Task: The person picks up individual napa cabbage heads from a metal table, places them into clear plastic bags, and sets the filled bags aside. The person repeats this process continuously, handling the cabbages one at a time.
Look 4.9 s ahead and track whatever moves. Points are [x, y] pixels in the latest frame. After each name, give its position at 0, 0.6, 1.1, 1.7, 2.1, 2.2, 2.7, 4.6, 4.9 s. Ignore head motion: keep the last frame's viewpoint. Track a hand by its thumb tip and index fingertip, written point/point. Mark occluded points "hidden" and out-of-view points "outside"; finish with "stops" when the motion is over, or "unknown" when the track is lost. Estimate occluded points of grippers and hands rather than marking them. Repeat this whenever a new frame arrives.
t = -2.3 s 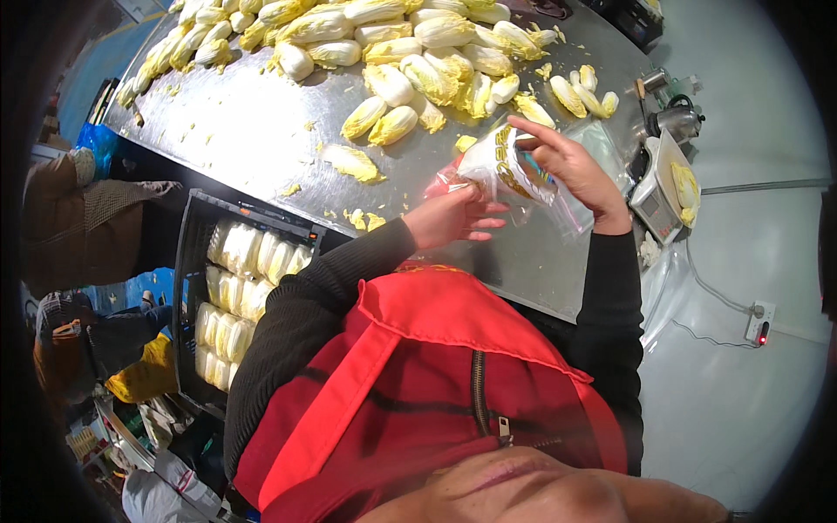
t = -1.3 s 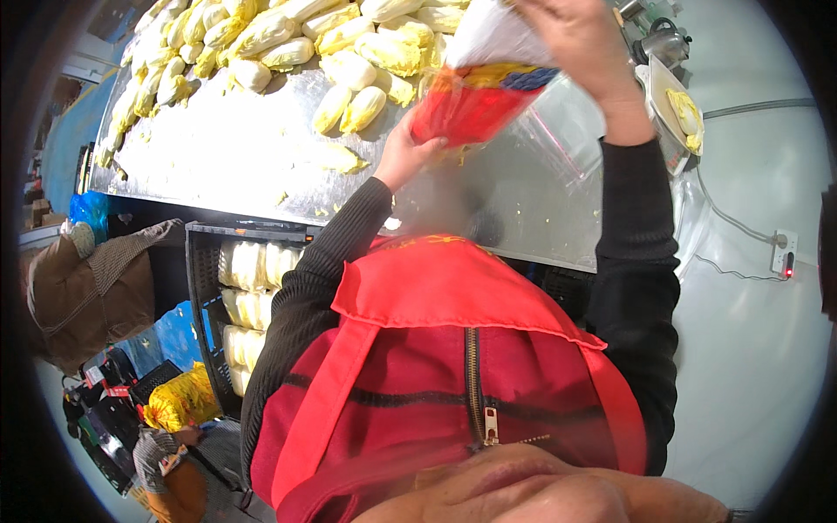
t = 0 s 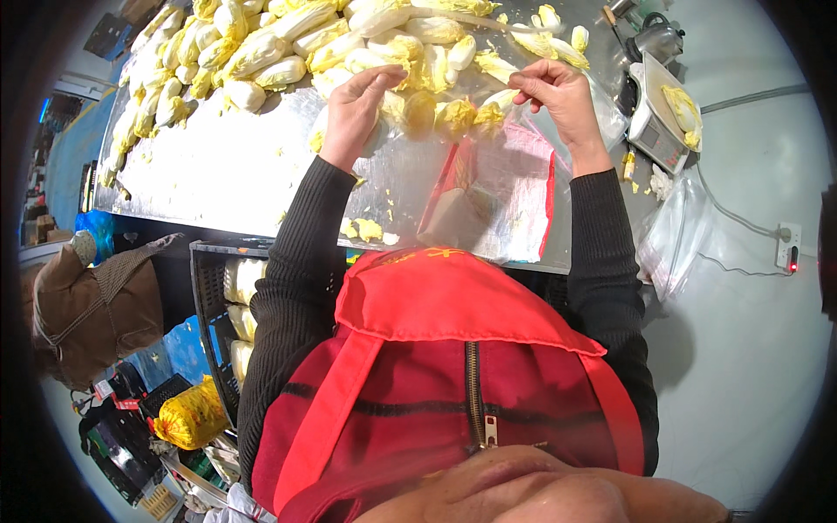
clear plastic bag of cabbages: [451, 118] [432, 176] [414, 164] [417, 165] [414, 160] [414, 162] [414, 165] [424, 174] [424, 170]
small napa cabbage: [498, 102] [498, 102] [498, 102] [498, 80] [472, 234] [484, 223] [488, 256] [448, 186] [441, 170]
left hand: [388, 77]/[403, 72] [396, 226]/[410, 217] [388, 215]/[398, 209] [435, 229]/[432, 209] [429, 215]/[429, 211] [435, 209]/[435, 206] [424, 221]/[426, 218] [418, 142]/[412, 130] [423, 146]/[413, 136]
right hand: [517, 81]/[517, 80] [498, 204]/[487, 199] [451, 151]/[453, 137] [500, 90]/[496, 69] [476, 206]/[443, 208] [485, 200]/[458, 202] [477, 239]/[471, 218] [447, 189]/[455, 170] [438, 184]/[453, 158]

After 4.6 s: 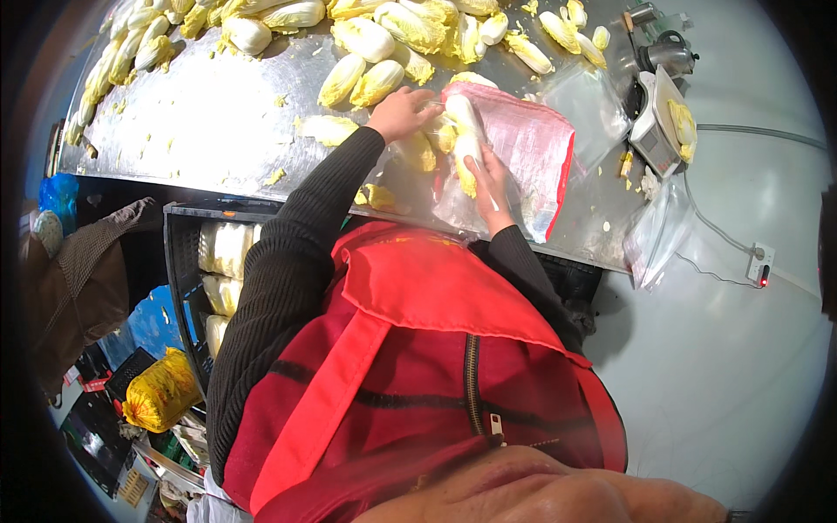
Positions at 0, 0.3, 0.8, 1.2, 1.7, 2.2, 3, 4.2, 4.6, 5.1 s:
clear plastic bag of cabbages: [438, 144] [439, 140] [432, 139] [432, 142] [429, 139] [429, 140] [426, 137] [421, 130] stops
small napa cabbage: [467, 160] [464, 143] [459, 140] [456, 141] [452, 134] [448, 132] hidden [440, 116] [440, 117] [439, 123]
left hand: [438, 110]/[430, 97] [441, 115]/[428, 103] [433, 112]/[435, 97] [438, 112]/[443, 87] [438, 125]/[443, 85] [435, 125]/[444, 88] [447, 135]/[460, 100] [390, 218]/[394, 222] [389, 217]/[389, 222] [383, 224]/[384, 224]
right hand: [462, 162]/[468, 143] [455, 156]/[471, 132] [458, 157]/[469, 133] [449, 155]/[458, 128] [445, 146]/[451, 124] [448, 155]/[459, 129] [471, 210]/[462, 215] [411, 240]/[408, 233] [409, 239]/[412, 237] [513, 307]/[514, 305]

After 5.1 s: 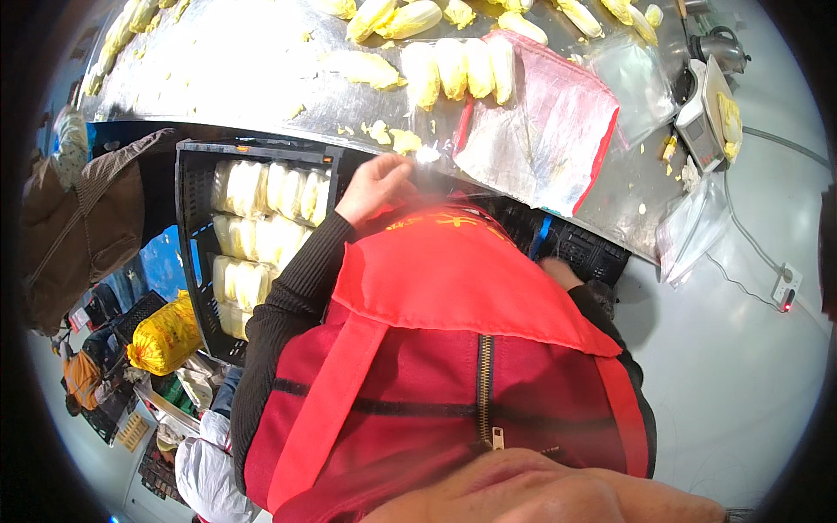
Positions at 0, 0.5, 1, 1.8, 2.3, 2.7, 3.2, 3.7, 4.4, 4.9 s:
clear plastic bag of cabbages: [455, 78] [463, 75] [466, 81] [483, 60] [462, 108] [471, 114] [464, 117] [469, 137] [258, 306] [296, 248]
small napa cabbage: [479, 68] [482, 68] [482, 73] [491, 60] [478, 109] [483, 111] hidden hidden hidden hidden
left hand: [407, 167]/[407, 168] [410, 134]/[416, 125] [403, 128]/[413, 113] [404, 14]/[414, 24] [394, 108]/[394, 114] [474, 124]/[482, 88] [474, 94]/[452, 66] [498, 131]/[468, 107] [269, 301]/[245, 291] [328, 254]/[295, 219]
right hand: [532, 279]/[534, 277] [548, 150]/[556, 154] [538, 116]/[535, 113] [549, 50]/[537, 53] [516, 108]/[510, 130] [526, 106]/[520, 122] [485, 83]/[489, 78] [496, 89]/[507, 95] [485, 107]/[478, 103] [496, 122]/[489, 117]

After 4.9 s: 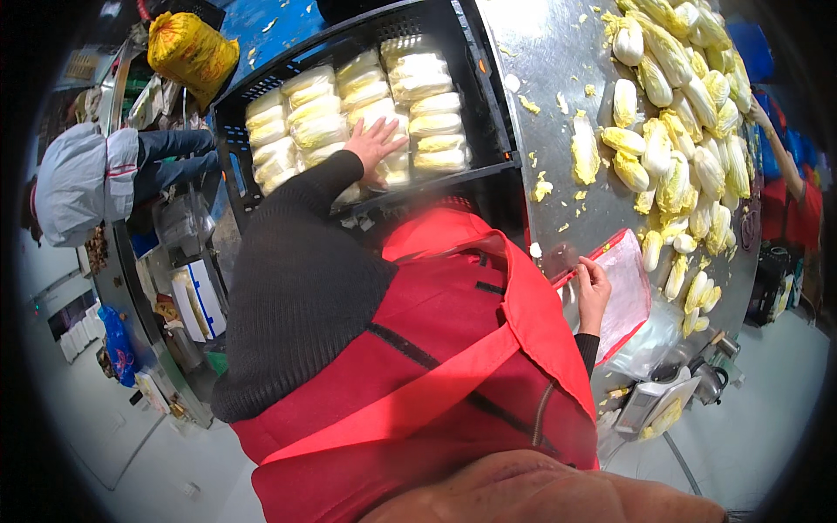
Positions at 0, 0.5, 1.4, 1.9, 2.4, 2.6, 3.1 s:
clear plastic bag of cabbages: [382, 150] [388, 152] [389, 106] stops
slender napa cabbage: [624, 140] [624, 140] [624, 140] [626, 140] [618, 142] [620, 145] [630, 263]
plump napa cabbage: [630, 170] [630, 170] [630, 170] [630, 170] [628, 173] [628, 174] [634, 289]
left hand: [384, 183]/[404, 135] [407, 151]/[369, 125] [483, 108]/[462, 103] [615, 153]/[621, 138] [607, 153]/[623, 134] [614, 156]/[627, 133] [634, 262]/[637, 248]
right hand: [580, 267]/[579, 260] [561, 270]/[559, 264] [560, 267]/[584, 254] [590, 262]/[591, 259] [618, 165]/[634, 172] [617, 168]/[632, 170] [638, 281]/[640, 272]

